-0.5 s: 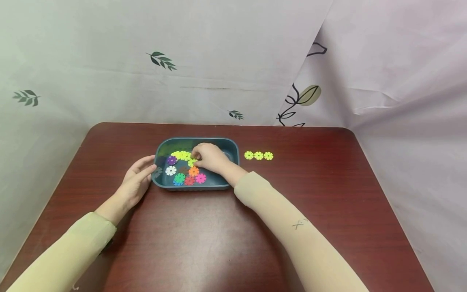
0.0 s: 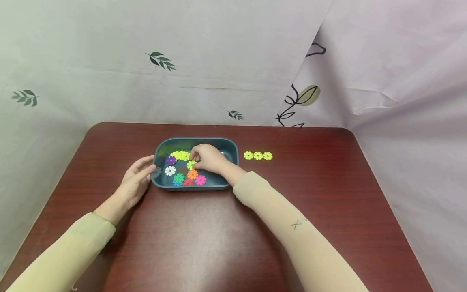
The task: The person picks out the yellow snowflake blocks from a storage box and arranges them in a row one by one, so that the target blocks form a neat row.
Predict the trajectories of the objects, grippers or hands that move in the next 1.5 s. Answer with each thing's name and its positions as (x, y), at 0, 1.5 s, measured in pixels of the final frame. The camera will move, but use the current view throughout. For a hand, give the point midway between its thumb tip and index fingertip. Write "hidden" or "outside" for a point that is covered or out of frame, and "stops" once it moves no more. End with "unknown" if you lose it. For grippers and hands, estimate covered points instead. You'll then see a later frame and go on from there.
yellow snowflake block: (191, 165) (195, 153)
right hand: (186, 164) (190, 149)

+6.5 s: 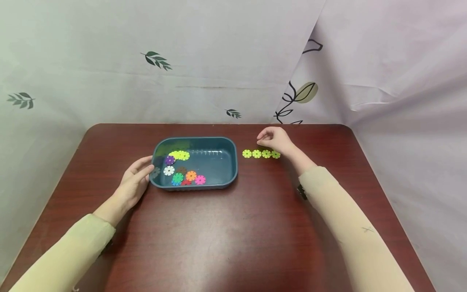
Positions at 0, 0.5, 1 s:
right hand: (256, 141) (239, 138) (226, 133)

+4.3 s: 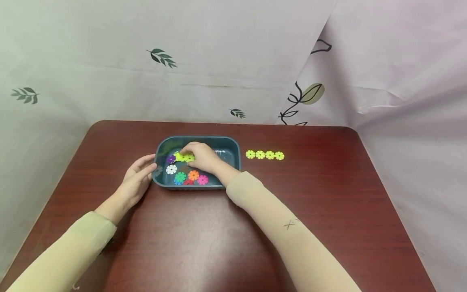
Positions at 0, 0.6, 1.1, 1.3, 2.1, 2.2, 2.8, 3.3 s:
yellow snowflake block: (184, 157) (185, 159) (183, 159) (182, 159) (180, 154) (180, 153) (189, 145) (203, 134)
right hand: (178, 159) (178, 161) (177, 159) (177, 160) (175, 153) (176, 152) (183, 143) (196, 129)

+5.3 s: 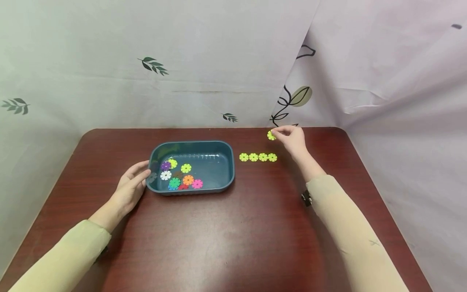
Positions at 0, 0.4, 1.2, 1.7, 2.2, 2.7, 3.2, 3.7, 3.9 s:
yellow snowflake block: (272, 135) (277, 144) (282, 156) stops
right hand: (270, 130) (276, 140) (280, 153) (280, 155) (280, 156) (281, 154) (278, 145) (264, 137) (257, 136)

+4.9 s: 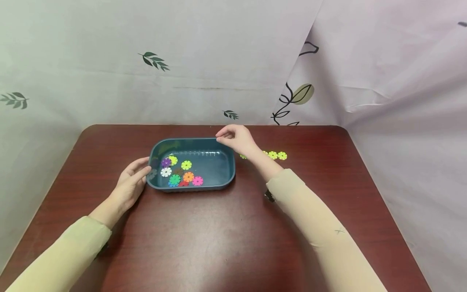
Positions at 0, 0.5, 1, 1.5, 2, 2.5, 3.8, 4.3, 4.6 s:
yellow snowflake block: (187, 165) (187, 165) (187, 165) (187, 165) (186, 165) (186, 165) (186, 161) (195, 146) (210, 139)
right hand: (213, 138) (196, 147) (185, 156) (182, 159) (181, 163) (180, 166) (180, 157) (191, 143) (206, 134)

